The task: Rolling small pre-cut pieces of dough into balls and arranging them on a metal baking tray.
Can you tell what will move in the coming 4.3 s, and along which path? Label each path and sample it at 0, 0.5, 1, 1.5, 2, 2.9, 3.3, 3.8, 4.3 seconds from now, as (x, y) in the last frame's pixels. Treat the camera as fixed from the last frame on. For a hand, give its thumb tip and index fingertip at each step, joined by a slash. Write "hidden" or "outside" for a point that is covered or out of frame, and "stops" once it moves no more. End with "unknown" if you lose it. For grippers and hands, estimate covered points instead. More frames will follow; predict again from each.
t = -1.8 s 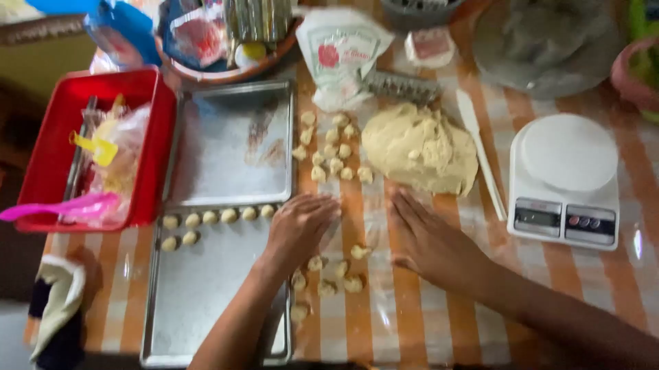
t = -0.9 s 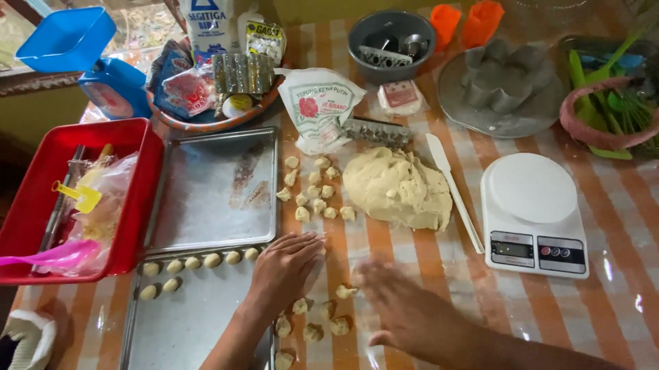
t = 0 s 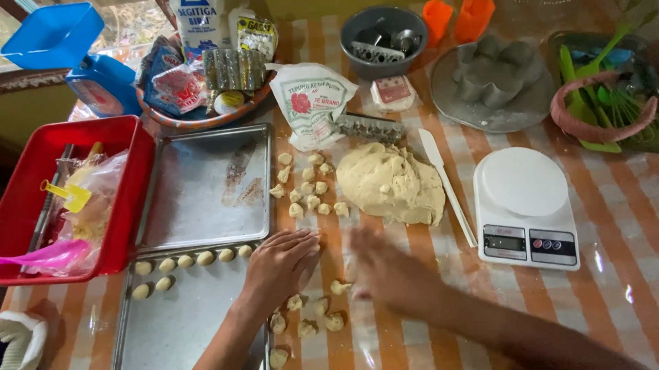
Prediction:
right hand: (350, 296)/(347, 233) (363, 295)/(365, 233) (368, 309)/(365, 247) (358, 319)/(348, 266) (374, 305)/(376, 251) (347, 319)/(338, 267) (344, 313)/(337, 257) (359, 288)/(361, 237) (364, 298)/(370, 246)

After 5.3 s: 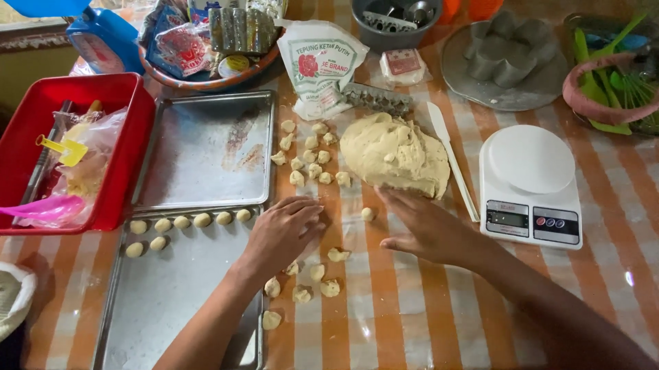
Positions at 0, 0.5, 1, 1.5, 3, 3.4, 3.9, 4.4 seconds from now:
small dough ball: hidden (309, 217) (309, 217) (309, 217) (366, 223) (360, 221) (372, 233) hidden
left hand: (323, 228)/(321, 212) (377, 226)/(380, 221) (248, 230)/(254, 229) (191, 245)/(192, 240) (354, 229)/(360, 214) (309, 262)/(311, 237) (263, 257)/(290, 249) (271, 256)/(286, 246)
right hand: (383, 244)/(376, 194) (382, 247)/(375, 189) (380, 251)/(375, 193) (380, 250)/(374, 193) (379, 247)/(372, 202) (379, 241)/(368, 226) (393, 233)/(372, 219) (396, 230)/(385, 232)

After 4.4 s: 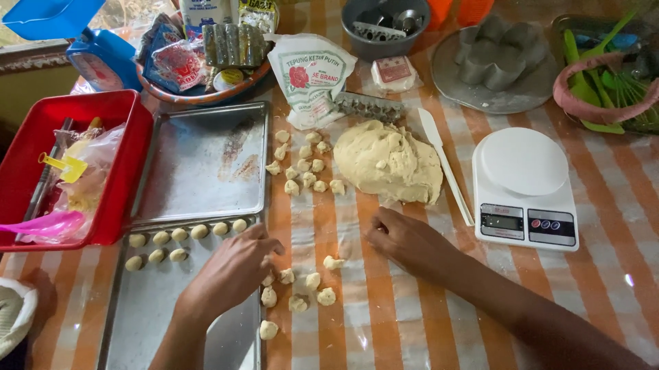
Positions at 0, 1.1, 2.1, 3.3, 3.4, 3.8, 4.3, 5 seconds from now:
left hand: (266, 265)/(281, 255) (292, 233)/(305, 232) (297, 232)/(306, 230) (300, 234)/(307, 229) (297, 231)/(309, 232) (299, 234)/(304, 230) (294, 233)/(309, 230) (294, 235)/(305, 225)
right hand: (389, 236)/(378, 238) (384, 244)/(363, 235) (388, 235)/(372, 228) (384, 238)/(366, 223) (387, 239)/(366, 221) (382, 254)/(361, 245) (376, 238)/(368, 230) (369, 274)/(381, 211)

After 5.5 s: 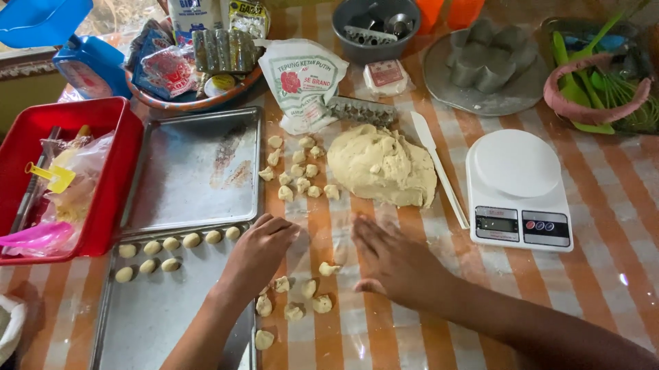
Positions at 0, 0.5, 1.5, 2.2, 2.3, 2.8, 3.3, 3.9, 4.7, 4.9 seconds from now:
right hand: (353, 290)/(352, 230) (362, 275)/(374, 208) (355, 285)/(349, 230) (366, 304)/(370, 238) (355, 309)/(347, 245) (357, 295)/(347, 235) (360, 275)/(362, 230) (377, 291)/(380, 231) (366, 279)/(376, 215) (362, 311)/(353, 245)

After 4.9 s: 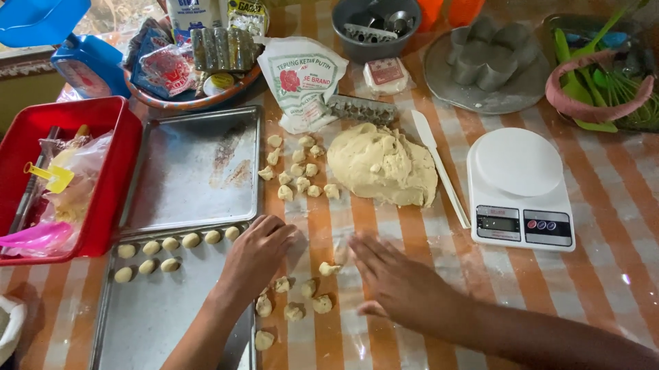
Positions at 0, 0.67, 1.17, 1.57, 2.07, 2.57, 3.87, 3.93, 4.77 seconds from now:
right hand: (362, 311)/(352, 245) (358, 271)/(371, 200) (360, 282)/(357, 220) (356, 300)/(354, 240) (352, 288)/(348, 225) (362, 271)/(368, 212) (368, 263)/(377, 208) (366, 282)/(374, 216) (363, 297)/(363, 236)

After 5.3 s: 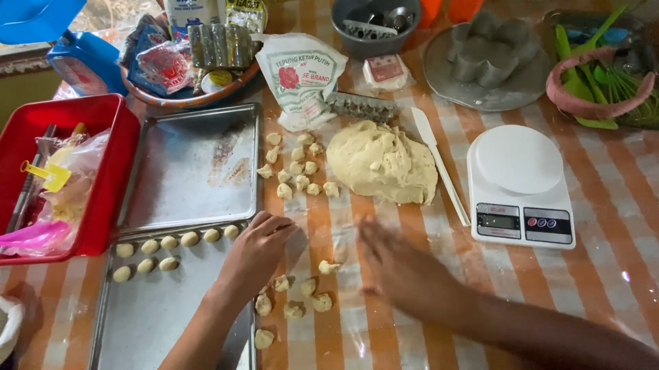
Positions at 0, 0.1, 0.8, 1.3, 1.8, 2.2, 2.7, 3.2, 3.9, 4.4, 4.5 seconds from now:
small dough ball: hidden hidden hidden hidden hidden hidden (380, 247) (361, 232) hidden hidden hidden
left hand: (279, 242)/(295, 227) (277, 238)/(294, 228) (287, 242)/(298, 240) (289, 243)/(297, 238) (277, 240)/(294, 229) stops
right hand: (360, 293)/(356, 231) (365, 265)/(373, 208) (357, 316)/(350, 254) (347, 310)/(343, 247) (342, 309)/(338, 242) (370, 323)/(369, 250) (376, 329)/(378, 253) (357, 317)/(353, 257) (344, 265)/(344, 212) (354, 276)/(360, 219) (350, 293)/(352, 234)

